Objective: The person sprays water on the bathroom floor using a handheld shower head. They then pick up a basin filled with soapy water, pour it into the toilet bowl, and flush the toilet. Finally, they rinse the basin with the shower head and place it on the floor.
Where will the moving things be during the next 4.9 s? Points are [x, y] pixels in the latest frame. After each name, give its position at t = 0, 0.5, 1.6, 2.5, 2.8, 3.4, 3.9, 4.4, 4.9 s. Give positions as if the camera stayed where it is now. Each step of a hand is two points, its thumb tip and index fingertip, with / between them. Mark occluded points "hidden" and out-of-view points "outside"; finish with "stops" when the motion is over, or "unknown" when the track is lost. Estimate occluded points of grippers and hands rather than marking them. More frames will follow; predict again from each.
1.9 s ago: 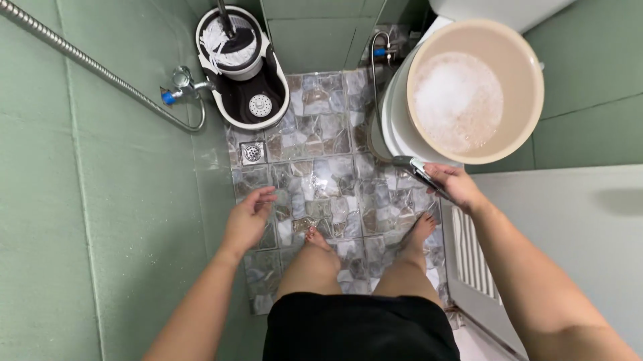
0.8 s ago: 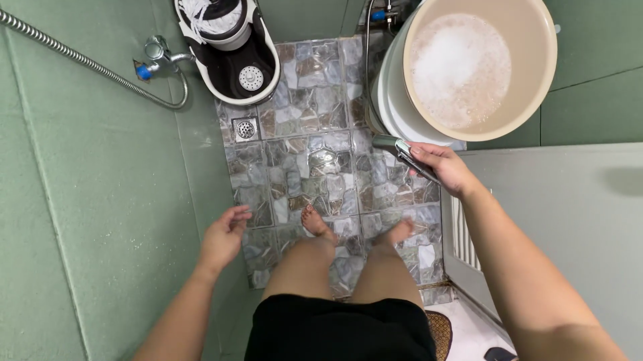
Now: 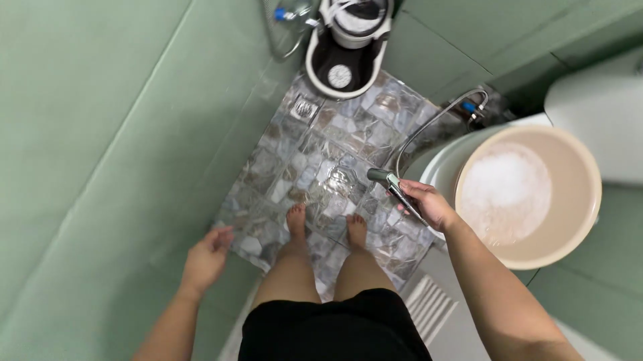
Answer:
chrome handheld sprayer: [391, 186] [383, 208] [288, 200] [237, 174] [274, 169] [387, 135] [457, 80] [443, 72] [429, 83]
left hand: [230, 242]/[232, 231] [263, 301]/[263, 286] [115, 315]/[115, 298] [73, 326]/[66, 305] [120, 309]/[120, 292] [200, 227]/[202, 212] [231, 98]/[238, 84] [224, 81]/[231, 70] [214, 75]/[221, 66]
right hand: [404, 188]/[392, 185] [392, 203]/[383, 207] [294, 194]/[294, 196] [244, 171]/[245, 173] [285, 171]/[281, 169] [403, 131]/[390, 136] [464, 77]/[462, 76] [451, 68]/[448, 73] [435, 78]/[431, 84]

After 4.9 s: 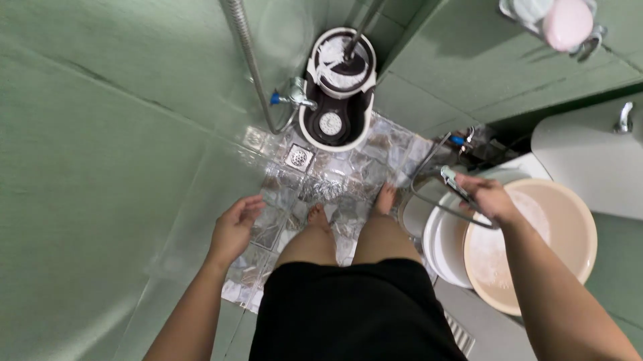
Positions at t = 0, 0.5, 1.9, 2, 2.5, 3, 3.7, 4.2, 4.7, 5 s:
chrome handheld sprayer: [451, 180] [417, 178] [442, 185] [429, 187] [405, 208] [354, 247] [349, 251] [392, 236] [392, 210] [416, 217]
left hand: [257, 211]/[261, 198] [247, 220]/[248, 204] [262, 334]/[263, 311] [259, 335]/[258, 314] outside/[243, 358] outside outside outside outside outside
right hand: [458, 180]/[452, 179] [428, 179]/[422, 175] [460, 197]/[446, 191] [447, 196]/[436, 192] [415, 224]/[405, 217] [355, 266]/[353, 260] [351, 279]/[348, 270] [397, 252]/[393, 247] [402, 227]/[397, 223] [428, 239]/[415, 233]

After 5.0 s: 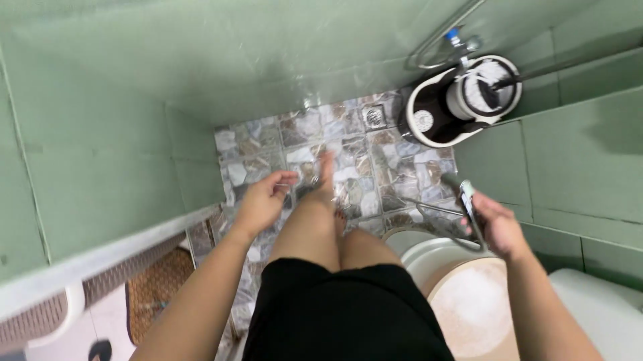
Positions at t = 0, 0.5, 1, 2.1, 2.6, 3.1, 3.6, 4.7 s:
chrome handheld sprayer: [464, 194] [417, 221] [428, 238] outside outside stops
beige plastic basin: [482, 311] [482, 311] [482, 311] [482, 311] [482, 311] [475, 316] [448, 237] [419, 163]
left hand: [284, 188]/[294, 176] [262, 126]/[278, 122] [255, 115]/[273, 114] [526, 124]/[535, 128] [499, 199]/[501, 201] [463, 267]/[457, 264] [428, 202]/[426, 199] [381, 143]/[380, 140]
right hand: [477, 198]/[465, 191] [429, 233]/[427, 220] [434, 249]/[435, 236] outside [571, 282]/[583, 297] [434, 346]/[431, 350] [409, 308]/[404, 297] [600, 259]/[618, 275]

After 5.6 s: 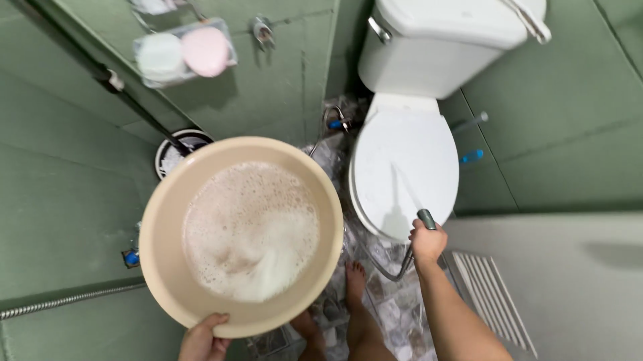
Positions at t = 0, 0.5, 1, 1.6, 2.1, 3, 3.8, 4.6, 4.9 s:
chrome handheld sprayer: [426, 222] [428, 271] [454, 253] [489, 219] [508, 216] [483, 279] [436, 257] outside [258, 10]
beige plastic basin: [242, 236] [261, 228] [271, 238] [264, 246] [258, 235] [263, 256] [241, 266] [266, 258] [269, 254]
left hand: [223, 314]/[218, 302] [233, 306]/[233, 297] [239, 317]/[238, 305] [238, 327]/[235, 312] [230, 320]/[229, 299] [229, 352]/[227, 329] outside/[205, 340] [254, 338]/[248, 321] [253, 330]/[249, 318]
right hand: [417, 218]/[417, 221] [421, 273]/[421, 277] [448, 255]/[448, 258] [479, 220]/[476, 223] [505, 226]/[503, 229] [478, 287]/[478, 291] [420, 262]/[429, 257] [248, 14]/outside [417, 187]/[415, 190]

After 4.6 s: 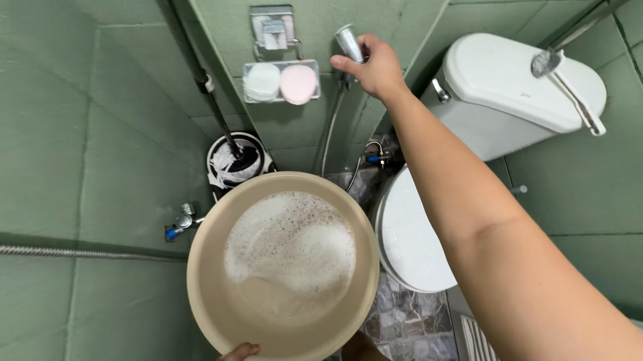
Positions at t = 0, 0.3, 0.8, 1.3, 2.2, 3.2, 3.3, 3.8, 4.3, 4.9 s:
beige plastic basin: [283, 269] [286, 265] [295, 265] [287, 265] [296, 264] [336, 240] [343, 237] [376, 238] [396, 224] [415, 209]
white toilet lid and seat: [417, 236] [417, 236] [430, 220] [438, 222] [431, 226] [491, 127] [491, 127] [497, 133] stops
left hand: [256, 342]/[253, 324] [255, 334]/[253, 322] [260, 323]/[260, 316] [257, 319]/[259, 313] [260, 317]/[263, 309] [312, 291]/[311, 284] [316, 290]/[313, 283] [334, 275]/[331, 267] [367, 253]/[353, 227] [382, 230]/[369, 188]
right hand: [339, 62]/[359, 50] [444, 239]/[440, 241] [429, 280]/[419, 279] [441, 276]/[438, 277] [436, 283]/[426, 288] [589, 93]/[572, 94] [582, 99]/[573, 98] [511, 217]/[521, 204] [413, 296]/[423, 291] outside

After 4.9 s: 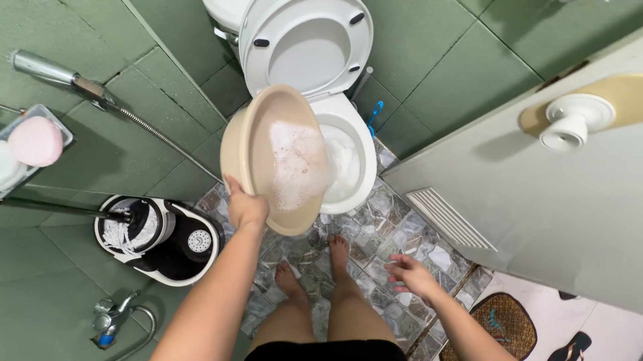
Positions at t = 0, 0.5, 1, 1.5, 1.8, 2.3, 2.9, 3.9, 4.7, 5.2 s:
beige plastic basin: [275, 160] [295, 145] [330, 139] [203, 239] [200, 222] [189, 221] [182, 220] [187, 219] [185, 208] [185, 214]
chrome toilet flush lever: [225, 35] [225, 35] [225, 35] [225, 35] [225, 35] [230, 36] [237, 37] stops
left hand: [259, 200]/[223, 173] [270, 181]/[256, 132] [291, 192]/[293, 141] [208, 300]/[192, 292] [197, 281]/[189, 279] [162, 260]/[152, 267] [170, 249]/[164, 255] [172, 249]/[167, 254] [171, 232]/[164, 238] [171, 239]/[165, 245]
right hand: [388, 268]/[389, 259] [386, 281]/[384, 267] [398, 246]/[396, 231] [328, 205]/[328, 191] [228, 105]/[229, 74] [218, 80]/[221, 43] [228, 76]/[232, 54] [230, 81]/[224, 46] stops

